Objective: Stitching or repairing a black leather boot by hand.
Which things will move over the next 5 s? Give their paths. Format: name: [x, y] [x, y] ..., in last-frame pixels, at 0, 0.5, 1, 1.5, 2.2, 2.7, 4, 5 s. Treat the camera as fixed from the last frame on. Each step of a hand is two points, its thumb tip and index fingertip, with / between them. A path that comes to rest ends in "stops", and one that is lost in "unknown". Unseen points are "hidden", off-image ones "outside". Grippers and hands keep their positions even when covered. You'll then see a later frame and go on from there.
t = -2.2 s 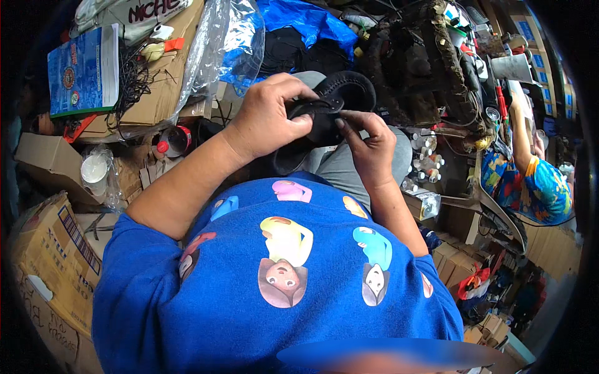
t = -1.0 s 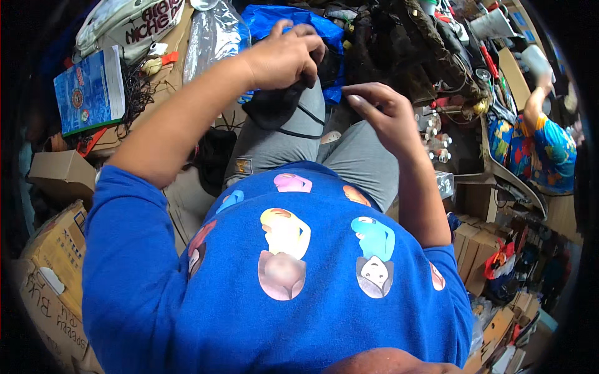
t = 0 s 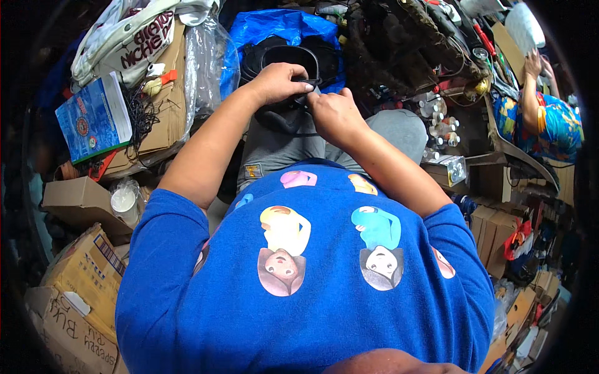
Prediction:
black leather boot upper: [285, 90] [273, 90] [277, 92] [264, 100] [271, 87] [274, 89] [276, 96] [278, 105]
left hand: [310, 89]/[304, 84] [288, 83]/[281, 80] [299, 93]/[294, 91] [280, 103]/[275, 100] [287, 79]/[283, 81] [287, 83]/[285, 81] [281, 111]/[278, 94] [287, 100]/[298, 96]
right hand: [319, 112]/[313, 106] [379, 144]/[377, 142] [401, 65]/[388, 69] [397, 101]/[396, 85] [308, 110]/[308, 122] [334, 119]/[331, 102] [316, 114]/[310, 106] [313, 112]/[309, 108]

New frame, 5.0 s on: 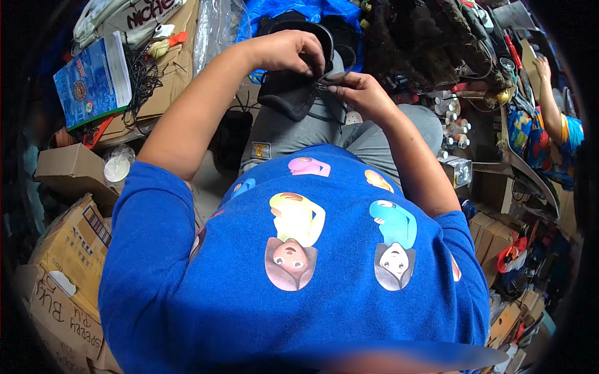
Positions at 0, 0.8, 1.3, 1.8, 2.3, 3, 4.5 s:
black leather boot upper: [294, 79] [304, 81] [305, 79] [300, 64] [305, 66] [291, 64] [305, 72]
left hand: [304, 75]/[318, 72] [318, 83]/[332, 76] [310, 77]/[322, 66] [292, 77]/[301, 69] [206, 43]/[212, 42] [297, 110]/[292, 101] [304, 78]/[310, 75]
right hand: [331, 91]/[326, 87] [337, 91]/[332, 86] [327, 91]/[333, 87] [299, 98]/[310, 55] [312, 95]/[315, 53] [421, 122]/[423, 114] [337, 84]/[339, 61]

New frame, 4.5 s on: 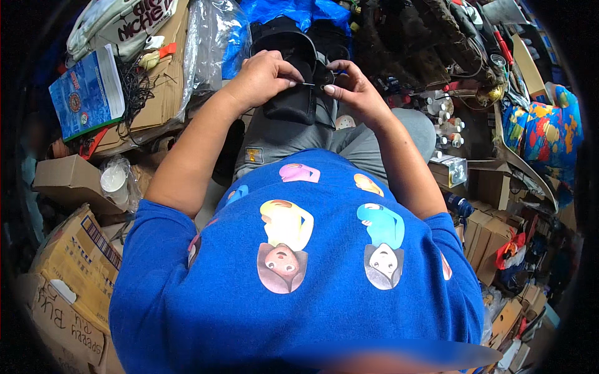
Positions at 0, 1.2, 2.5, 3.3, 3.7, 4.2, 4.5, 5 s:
black leather boot upper: [293, 79] [281, 79] [273, 87] [276, 86] [277, 85] [278, 83] [281, 79] [280, 76]
sewing needle with black thread: [305, 84] [367, 77] [299, 88] [306, 90] [307, 88] [281, 86] [264, 85] [232, 85]
left hand: [292, 85]/[298, 81] [305, 79]/[293, 63] [284, 90]/[281, 84] [282, 94]/[291, 87] [292, 88]/[303, 80] [289, 82]/[296, 68] [280, 92]/[279, 83] [228, 93]/[223, 89]
right hand: [325, 90]/[327, 66] [360, 74]/[359, 80] [315, 95]/[306, 84] [316, 96]/[310, 89] [316, 91]/[311, 86] [309, 95]/[311, 85] [293, 113]/[291, 59] [305, 100]/[300, 55]

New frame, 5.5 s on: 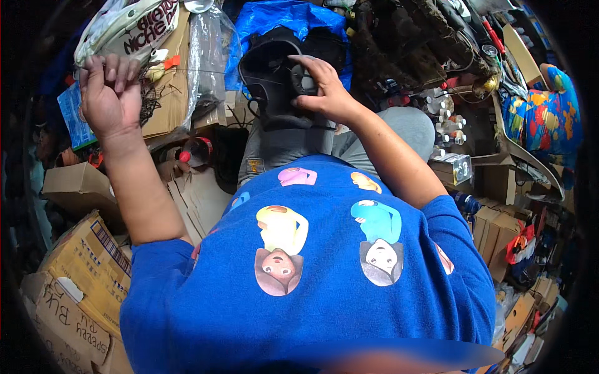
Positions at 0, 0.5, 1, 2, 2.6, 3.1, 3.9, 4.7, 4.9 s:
black leather boot upper: [278, 82] [277, 87] [280, 87] [280, 89] [280, 89] [288, 87] [353, 113] [361, 115] [367, 116]
sewing needle with black thread: [94, 64] [281, 48] [365, 71] [303, 88] [303, 89] [270, 69] [189, 31] [397, 119] [421, 138]
left hand: [97, 55]/[104, 57] [300, 82]/[283, 75] [290, 70]/[283, 78] [287, 80]/[277, 87] [286, 92]/[299, 84] [297, 86]/[299, 78] [193, 35]/[185, 31] [358, 122]/[362, 102] [359, 133]/[363, 112]
right hand: [298, 106]/[291, 63] [323, 112]/[327, 91] [364, 68]/[363, 68] [310, 92]/[309, 85] [314, 98]/[311, 88] [308, 104]/[313, 76] [371, 130]/[379, 98] [527, 164]/[521, 151] [478, 169]/[474, 166]

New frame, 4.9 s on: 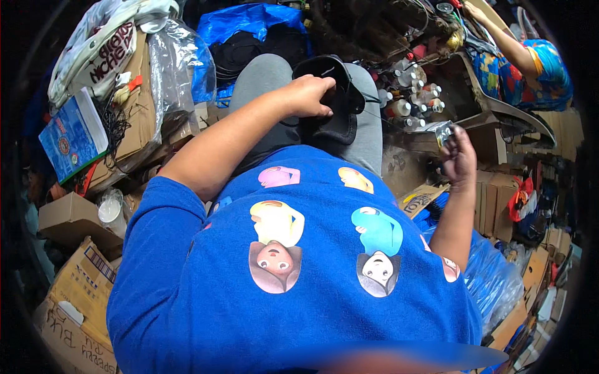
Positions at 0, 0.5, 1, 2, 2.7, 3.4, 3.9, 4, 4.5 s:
sewing needle with black thread: [389, 106] [434, 133] [431, 129] [364, 124] [404, 33] [407, 131] [410, 115] [411, 111] [415, 85]
left hand: [327, 116]/[328, 94] [343, 102]/[346, 95] [351, 103]/[345, 100] [453, 88]/[452, 85] [389, 28]/[405, 34] [203, 32]/[205, 37] outside outside/[466, 3] [391, 67]/[389, 72]
right hand: [458, 128]/[454, 125] [440, 137]/[433, 129] [437, 134]/[431, 125] [395, 138]/[377, 122] [412, 56]/[416, 37] [406, 136]/[413, 142] [448, 70]/[426, 45] [453, 120]/[413, 87] [431, 104]/[421, 84]

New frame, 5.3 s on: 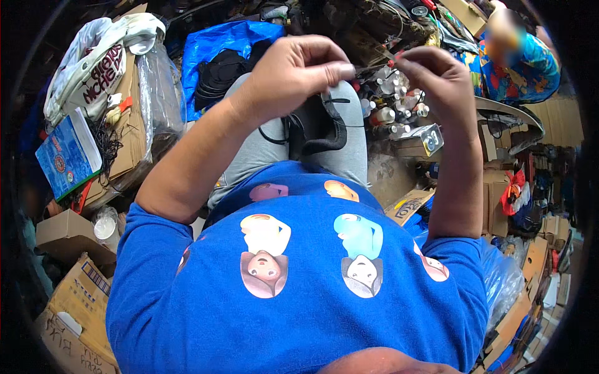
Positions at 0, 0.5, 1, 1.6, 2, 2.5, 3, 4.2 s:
black leather boot upper: [315, 114] [315, 114] [315, 114] [315, 114] [307, 119] [263, 84] [242, 99] [174, 117]
sewing needle with black thread: [387, 54] [408, 69] [439, 127] [304, 124] [156, 147] hidden hidden hidden
left hand: [351, 74]/[352, 75] [325, 3]/[333, 9] [227, 76]/[225, 82] [372, 181]/[383, 160] [183, 144]/[198, 153] [175, 97]/[169, 87] [247, 116]/[245, 111] [189, 109]/[186, 113]
right hand: [402, 64]/[398, 56] [359, 66]/[366, 51] [445, 131]/[441, 137] [474, 84]/[443, 68] [308, 118]/[329, 109] [298, 79]/[304, 85] [365, 89]/[361, 92] [334, 202]/[335, 210]

